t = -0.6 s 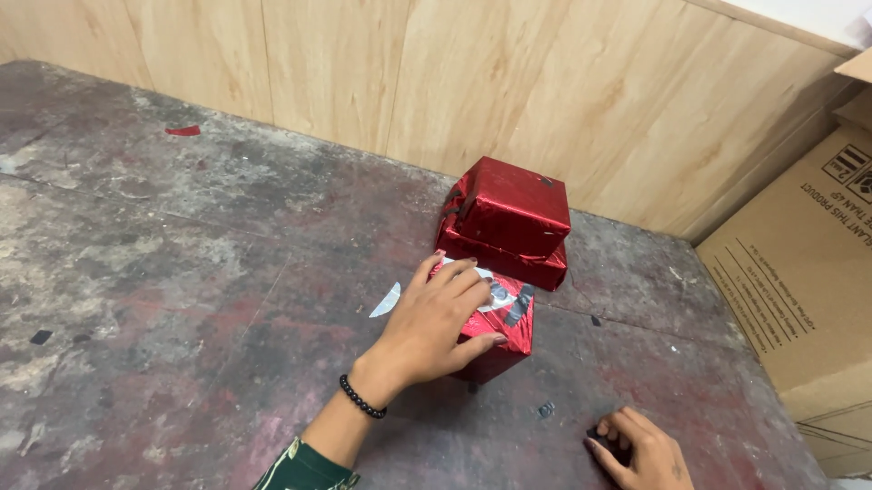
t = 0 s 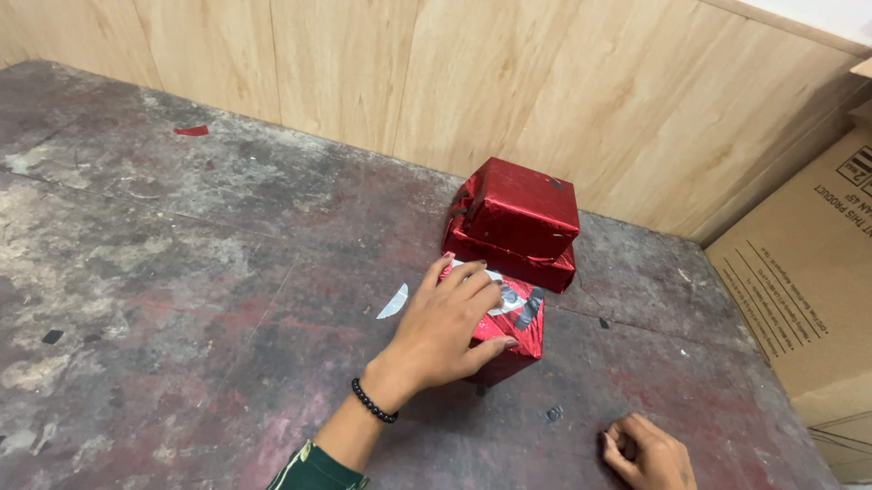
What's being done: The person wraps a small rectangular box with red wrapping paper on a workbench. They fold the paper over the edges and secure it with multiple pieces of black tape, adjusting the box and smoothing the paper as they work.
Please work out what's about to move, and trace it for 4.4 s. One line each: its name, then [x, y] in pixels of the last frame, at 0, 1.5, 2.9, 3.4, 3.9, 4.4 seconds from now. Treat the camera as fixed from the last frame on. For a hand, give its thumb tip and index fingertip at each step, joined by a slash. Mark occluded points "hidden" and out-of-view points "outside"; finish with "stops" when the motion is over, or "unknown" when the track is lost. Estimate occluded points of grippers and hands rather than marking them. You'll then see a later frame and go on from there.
small box partly wrapped in red paper with black tape: [499, 328] [487, 316] [461, 338] stops
strip of black tape: [605, 440] [574, 269] [490, 324] [498, 338] [494, 330] [497, 311]
left hand: [512, 344]/[495, 301] [480, 306]/[446, 240] [459, 408]/[426, 350] [472, 408]/[471, 377] [460, 393]/[467, 373] [462, 400]/[468, 369]
right hand: [604, 439]/[616, 436] [594, 273]/[592, 271] [505, 315]/[501, 314] [511, 342]/[509, 341] [500, 340]/[504, 334] [498, 317]/[508, 301]

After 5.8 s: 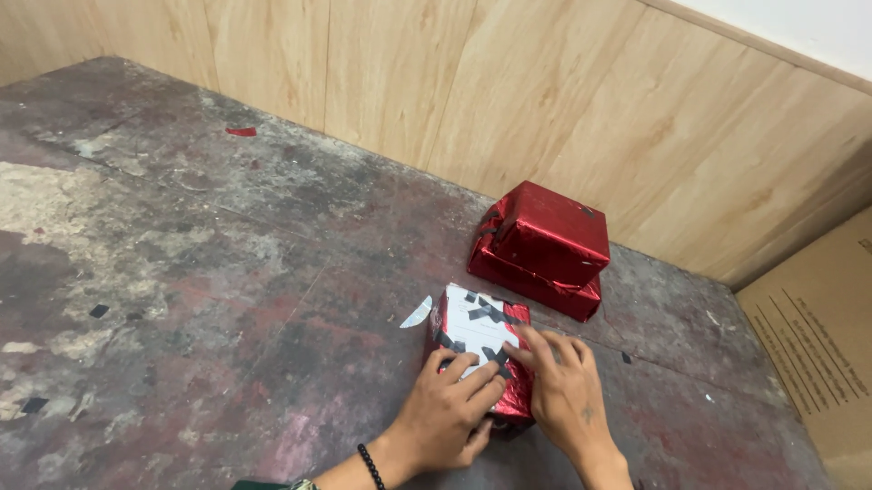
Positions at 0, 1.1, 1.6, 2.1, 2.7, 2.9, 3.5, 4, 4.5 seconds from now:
left hand: [488, 426]/[501, 383] outside [569, 475]/[560, 446] [572, 472]/[559, 449] [574, 469]/[561, 445] [577, 469]/[564, 444] [578, 469]/[566, 452] [579, 467]/[570, 454] [578, 459]/[572, 452]
right hand: [544, 366]/[521, 326] [632, 433]/[626, 422] [604, 440]/[596, 426] [588, 451]/[589, 435] [589, 443]/[591, 431] [589, 443]/[592, 433] [593, 441]/[594, 434] [589, 450]/[591, 447] [588, 466]/[584, 434]

